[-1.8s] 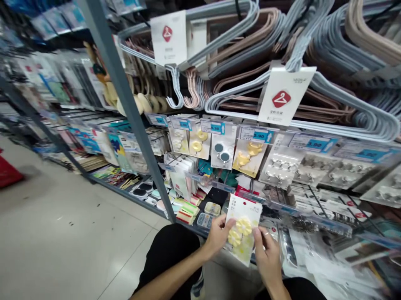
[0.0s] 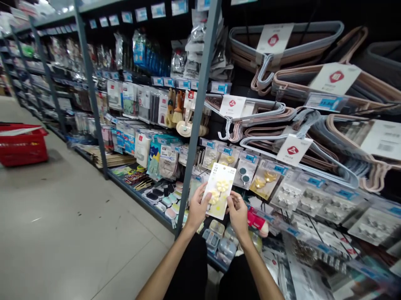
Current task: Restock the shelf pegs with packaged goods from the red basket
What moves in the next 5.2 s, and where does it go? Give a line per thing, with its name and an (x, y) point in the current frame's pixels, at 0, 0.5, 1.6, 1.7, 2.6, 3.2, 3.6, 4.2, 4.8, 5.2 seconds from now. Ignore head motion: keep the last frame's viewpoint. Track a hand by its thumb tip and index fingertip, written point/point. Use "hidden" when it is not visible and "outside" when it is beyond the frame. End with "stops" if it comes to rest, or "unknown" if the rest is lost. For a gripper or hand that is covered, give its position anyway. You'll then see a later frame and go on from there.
yellow flower hook pack: (219, 191) (211, 166) (205, 160) (206, 160) (204, 161) (205, 162) (204, 160) (204, 161) (207, 160) (209, 160)
left hand: (211, 194)/(207, 184) (204, 165)/(205, 161) (209, 175)/(196, 162) (210, 176)/(196, 162) (208, 175)/(196, 164) (209, 177)/(195, 165) (208, 176)/(196, 165) (208, 175)/(196, 164) (210, 174)/(199, 163) (212, 172)/(203, 161)
right hand: (228, 198)/(229, 193) (217, 167)/(217, 167) (213, 160)/(213, 162) (213, 160)/(214, 162) (212, 160)/(212, 163) (209, 161)/(212, 162) (209, 161)/(211, 163) (211, 160)/(211, 162) (214, 161)/(214, 162) (215, 160)/(215, 162)

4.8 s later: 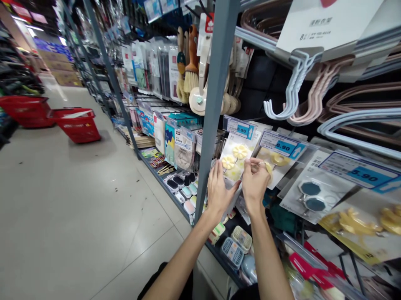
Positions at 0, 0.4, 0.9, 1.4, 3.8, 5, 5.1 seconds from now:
left hand: (238, 180)/(221, 159) (241, 175)/(228, 155) (232, 135)/(240, 142) (232, 134)/(232, 149) outside outside outside
right hand: (248, 159)/(247, 161) (251, 158)/(249, 159) (253, 149)/(249, 143) (251, 144)/(245, 143) unknown

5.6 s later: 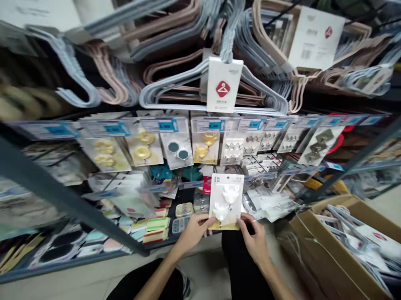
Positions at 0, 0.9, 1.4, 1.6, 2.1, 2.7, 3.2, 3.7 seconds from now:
white hook pack with yellow edge: (226, 202) (219, 161) (212, 160) (205, 160) (210, 153) (207, 147) (206, 146) (207, 144)
left hand: (215, 218)/(214, 227) (201, 163)/(196, 162) (203, 153)/(200, 150) (198, 152)/(195, 149) (202, 153)/(199, 136) (203, 153)/(198, 135) (203, 155)/(199, 137) (202, 149)/(201, 141)
right hand: (238, 221)/(236, 216) (227, 144)/(229, 141) (225, 145)/(223, 146) (217, 151)/(216, 146) (218, 153)/(221, 138) (217, 150)/(217, 135) (212, 153)/(214, 137) (215, 152)/(216, 138)

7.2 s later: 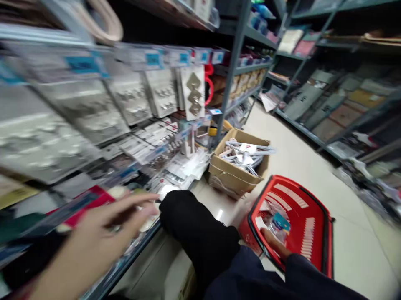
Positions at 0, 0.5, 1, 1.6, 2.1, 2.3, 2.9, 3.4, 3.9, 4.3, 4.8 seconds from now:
silver hook multipack: hidden hidden hidden (258, 193) (90, 216) outside (73, 207) (106, 186) (51, 154) (33, 138) (29, 142)
left hand: (152, 206)/(151, 199) (271, 234)/(267, 235) (265, 234)/(260, 236) (250, 198)/(245, 193) (47, 263)/(49, 261) outside (69, 245)/(83, 237) (98, 226)/(56, 221) (30, 180)/(7, 179) (10, 162)/outside (19, 168)/outside

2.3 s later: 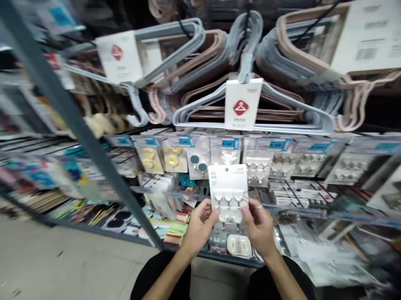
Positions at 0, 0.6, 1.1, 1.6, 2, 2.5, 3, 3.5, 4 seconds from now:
silver hook multipack: (229, 197) (241, 208) (261, 212) (262, 182) (263, 172) (260, 172) stops
left hand: (220, 210)/(220, 211) (229, 227)/(230, 227) (244, 233)/(235, 210) (251, 189)/(244, 183) (252, 178)/(245, 170) (251, 181)/(244, 164) (251, 180)/(245, 162) (246, 180)/(241, 170) (215, 166)/(210, 164)
right hand: (243, 212)/(240, 205) (254, 222)/(259, 211) (254, 232)/(270, 218) (272, 185)/(283, 173) (275, 171)/(282, 161) (271, 177)/(278, 164) (264, 176)/(272, 161) (267, 180)/(277, 168) (260, 186)/(259, 179)

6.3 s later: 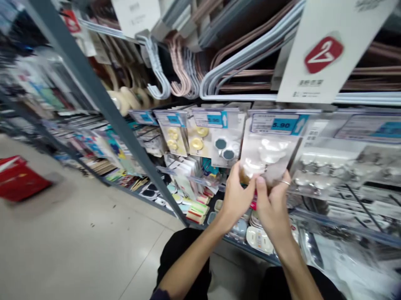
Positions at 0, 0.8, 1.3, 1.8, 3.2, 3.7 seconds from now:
left hand: (259, 174)/(250, 159) (221, 159)/(216, 147) (225, 156)/(217, 143) (228, 154)/(219, 144) unknown

